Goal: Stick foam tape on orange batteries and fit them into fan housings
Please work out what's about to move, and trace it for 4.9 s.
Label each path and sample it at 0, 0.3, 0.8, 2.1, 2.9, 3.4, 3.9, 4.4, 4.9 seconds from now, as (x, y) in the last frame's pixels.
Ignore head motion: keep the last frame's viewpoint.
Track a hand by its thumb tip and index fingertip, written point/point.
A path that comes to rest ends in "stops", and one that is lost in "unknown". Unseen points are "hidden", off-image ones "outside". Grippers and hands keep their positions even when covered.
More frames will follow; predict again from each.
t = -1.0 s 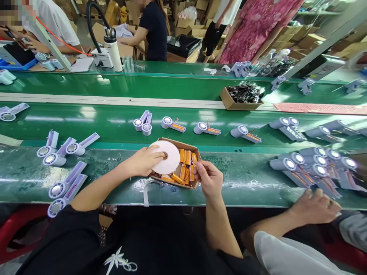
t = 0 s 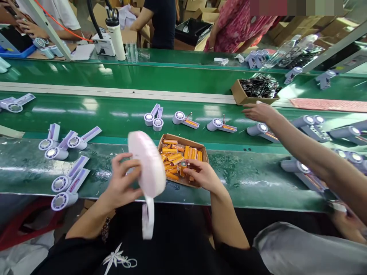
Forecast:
white foam tape roll: (147, 163) (153, 159) (154, 159) (172, 168) (172, 168) (173, 167) (160, 152) (152, 155) (154, 157)
orange battery: (185, 166) (192, 152) (185, 159) (209, 158) (154, 130) (186, 114) stops
lavender fan housing: (151, 116) (151, 116) (151, 116) (150, 125) (149, 127) (181, 121) stops
left hand: (144, 178)/(149, 168) (147, 170)/(154, 163) (146, 169)/(160, 162) (148, 130)/(148, 130) (155, 118)/(155, 122) (162, 184)/(175, 166) (154, 168)/(157, 157) (143, 170)/(151, 158) (145, 169)/(157, 159)
right hand: (181, 168)/(179, 163) (189, 153)/(187, 147) (177, 167)/(178, 158) (207, 162)/(217, 153) (155, 134)/(155, 129) (208, 158)/(203, 166) (155, 201)/(161, 210) (182, 165)/(183, 164) (178, 172)/(178, 163)

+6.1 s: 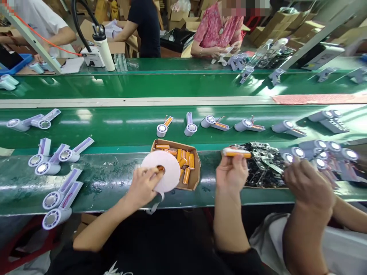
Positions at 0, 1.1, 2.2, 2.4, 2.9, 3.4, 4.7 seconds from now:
white foam tape roll: (161, 170) (164, 162) (164, 162) (164, 162) (156, 150) (141, 151) (154, 160)
orange battery: (237, 154) (206, 142) (143, 139) (157, 129) stops
orange battery: hidden hidden hidden hidden hidden (178, 177) (181, 164)
lavender fan housing: (190, 126) (135, 134) (141, 136) (140, 130) (152, 135) stops
left hand: (156, 188)/(163, 170) (135, 138)/(135, 137) (145, 128)/(145, 130) (153, 144)/(155, 137) (159, 173)/(159, 157) (145, 168)/(143, 155) (145, 170)/(158, 165)
right hand: (227, 157)/(224, 153) (204, 144)/(210, 137) (146, 141)/(147, 138) (169, 140)/(167, 142) (183, 175)/(179, 171) (174, 178)/(172, 178) (174, 169)/(173, 159)

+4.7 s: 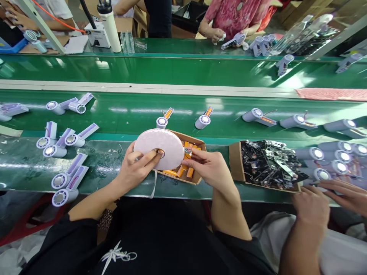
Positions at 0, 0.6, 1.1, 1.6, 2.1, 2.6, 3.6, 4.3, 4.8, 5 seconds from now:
white foam tape roll: (159, 150) (173, 154) (171, 154) (171, 154) (171, 154) (171, 154) (171, 154) (175, 150) (144, 131) (150, 139)
orange battery: (187, 155) (216, 149) (203, 155) (208, 188) (143, 147) (156, 122) (160, 122) (179, 120) stops
lavender fan housing: (67, 192) (67, 192) (76, 185) (143, 125) (147, 127) (151, 126) (153, 119) (171, 117) stops
left hand: (149, 159)/(163, 154) (163, 164)/(166, 149) (82, 190)/(79, 182) (146, 128)/(149, 126) (148, 129)/(151, 130) (157, 120)/(156, 120) (163, 116)/(160, 113) (160, 160)/(174, 154) (149, 151)/(150, 137) (146, 155)/(151, 145)
right hand: (179, 160)/(179, 150) (233, 146)/(246, 141) (219, 160)/(232, 159) (221, 185)/(236, 175) (163, 146)/(171, 133) (158, 126)/(158, 122) (161, 124)/(160, 122) (212, 161)/(204, 166) (157, 194)/(159, 193) (178, 173)/(174, 170)

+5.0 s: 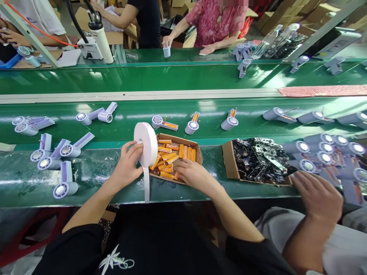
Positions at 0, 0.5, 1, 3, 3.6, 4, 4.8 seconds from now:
white foam tape roll: (146, 144) (151, 152) (157, 156) (164, 162) stops
orange battery: (179, 170) (200, 157) (186, 155) (150, 117) (147, 126) (152, 128) (161, 130)
lavender fan housing: (107, 114) (107, 114) (107, 114) hidden (143, 126) (147, 126) (149, 124)
left hand: (143, 161)/(147, 150) (140, 165)/(151, 157) (149, 167)/(161, 159) unknown
right hand: (176, 176)/(172, 173) (198, 159)/(199, 151) (184, 155)/(188, 158) (149, 120)/(151, 113) (149, 130)/(148, 128) (151, 129)/(150, 127) (167, 132)/(163, 129)

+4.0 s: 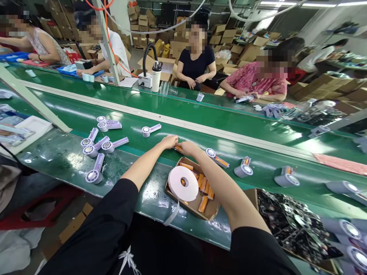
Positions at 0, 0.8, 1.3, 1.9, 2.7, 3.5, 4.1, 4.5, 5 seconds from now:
white foam tape roll: (183, 183) (183, 183) (177, 167) (156, 161) (168, 168) (177, 170) (184, 200) (193, 181) (193, 181)
orange battery: (179, 148) (188, 153) (228, 163) stops
orange battery: hidden hidden hidden (194, 177) (195, 173) (198, 181) (261, 189) (241, 196) (201, 150)
lavender fan housing: (174, 145) (178, 145) (220, 158) stops
lavender fan housing: (150, 131) (150, 131) (150, 131) (150, 131) (150, 131) (150, 131) (150, 131) (176, 135) (175, 143)
left hand: (180, 144)/(177, 141) (186, 164)/(190, 155) (169, 178)/(176, 170) (158, 176)/(157, 165) (160, 179)/(171, 173) (170, 178)/(179, 174) (182, 214)/(187, 197) (180, 140)/(178, 135) (173, 146)/(174, 146)
right hand: (176, 149)/(175, 147) (194, 156)/(189, 153) (177, 200)/(175, 205) (190, 182)/(189, 173) (198, 180)/(201, 175) (195, 184)/(198, 173) (252, 187)/(252, 185) (242, 197)/(253, 193) (200, 149)/(207, 145)

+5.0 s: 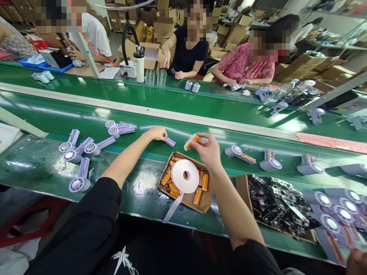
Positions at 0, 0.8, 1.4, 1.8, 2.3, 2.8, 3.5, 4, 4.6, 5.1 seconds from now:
white foam tape roll: (185, 176) (185, 176) (185, 176) (185, 176) (191, 167) (161, 163) (169, 168) (174, 172) (176, 180) (187, 178)
orange battery: (192, 142) (177, 137) (176, 141) (182, 138) (193, 136) stops
orange battery: hidden hidden hidden hidden hidden hidden (205, 178) (197, 181) (211, 185) (229, 190)
lavender fan housing: (165, 138) (169, 139) (172, 140) (175, 136) (185, 137) stops
left hand: (163, 141)/(164, 141) (171, 136)/(172, 137) (175, 135)/(175, 136) (180, 139)/(182, 134) (177, 180)/(191, 173) (159, 178)/(160, 166) (161, 177)/(170, 172) (164, 179)/(176, 176) (174, 200)/(179, 191) (169, 146)/(165, 142)
right hand: (189, 143)/(197, 138) (175, 140)/(175, 135) (176, 145)/(174, 140) (187, 148)/(183, 143) (208, 200)/(203, 191) (179, 191)/(175, 184) (199, 180)/(195, 171) (193, 186)/(192, 174) (218, 185)/(216, 180) (233, 191)/(233, 183)

